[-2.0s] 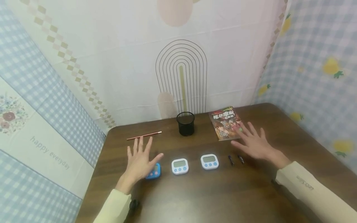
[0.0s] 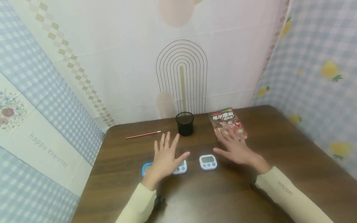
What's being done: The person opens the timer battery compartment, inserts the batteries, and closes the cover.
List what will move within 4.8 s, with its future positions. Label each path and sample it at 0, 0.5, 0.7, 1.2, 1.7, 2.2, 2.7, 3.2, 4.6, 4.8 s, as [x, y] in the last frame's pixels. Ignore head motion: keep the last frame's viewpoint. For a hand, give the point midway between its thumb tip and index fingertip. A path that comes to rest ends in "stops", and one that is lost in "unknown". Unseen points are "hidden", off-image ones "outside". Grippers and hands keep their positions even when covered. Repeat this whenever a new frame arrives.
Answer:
white digital timer: [208, 162] [208, 162] [208, 162] [208, 162] [208, 162] [208, 162] [208, 158] [208, 155] [209, 149] [209, 150]
right hand: [216, 140] [213, 148] [213, 151] [214, 160] [214, 162] [213, 162] [213, 158] [213, 155] [209, 150] [208, 150]

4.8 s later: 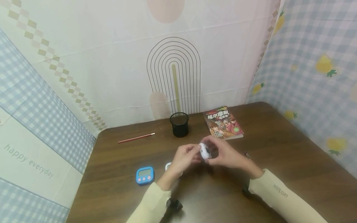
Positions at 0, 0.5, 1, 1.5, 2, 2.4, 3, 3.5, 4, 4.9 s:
white digital timer: [205, 151] [203, 151] [201, 148] [200, 146] [200, 147] [200, 147] [201, 148] [201, 148] [200, 148] [195, 145]
left hand: [202, 146] [201, 147] [198, 145] [197, 144] [198, 143] [198, 143] [198, 144] [198, 145] [198, 144] [192, 141]

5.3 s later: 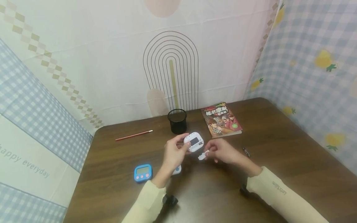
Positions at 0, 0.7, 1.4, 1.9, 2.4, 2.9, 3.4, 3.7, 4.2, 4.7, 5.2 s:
white battery cover: [204, 155] [202, 165] [204, 167] stops
small black battery: hidden hidden hidden hidden [227, 160] [227, 160] [227, 160] [226, 161] [226, 162] [222, 157] [218, 150]
right hand: [207, 154] [206, 163] [207, 165] [210, 162] [220, 154] [224, 154] [224, 156] [223, 158] [223, 158] [222, 155] [219, 150]

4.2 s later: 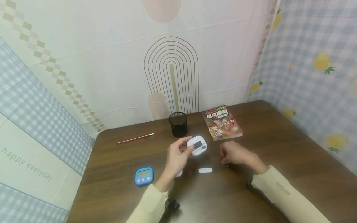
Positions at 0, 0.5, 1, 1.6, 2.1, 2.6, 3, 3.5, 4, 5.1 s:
small black battery: [226, 164] [223, 159] [219, 153] [216, 150] [214, 148] [212, 146] [211, 144] [207, 147] [202, 150] hidden
right hand: [224, 160] [223, 157] [219, 152] [216, 147] [214, 145] [212, 144] [211, 144] [208, 146] [205, 150] [203, 155]

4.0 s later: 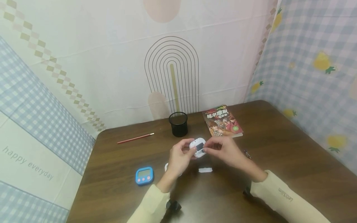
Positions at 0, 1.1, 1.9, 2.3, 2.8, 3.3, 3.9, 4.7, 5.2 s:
right hand: [205, 150] [203, 155] [202, 150] [202, 149] [202, 149] [202, 149] [203, 150] [204, 148] [204, 165]

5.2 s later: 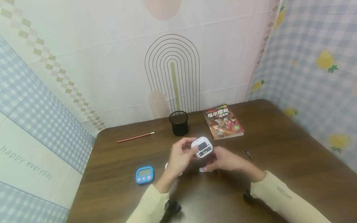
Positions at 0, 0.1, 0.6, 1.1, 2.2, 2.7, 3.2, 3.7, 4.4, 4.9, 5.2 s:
white battery cover: [203, 170] [203, 170] [206, 171] [208, 174] [209, 175] [209, 175] [207, 170] [203, 161] [205, 152] stops
right hand: [204, 164] [206, 167] [209, 171] [213, 173] [214, 176] [213, 174] [209, 167] [206, 158] [208, 152] [209, 148] [208, 147]

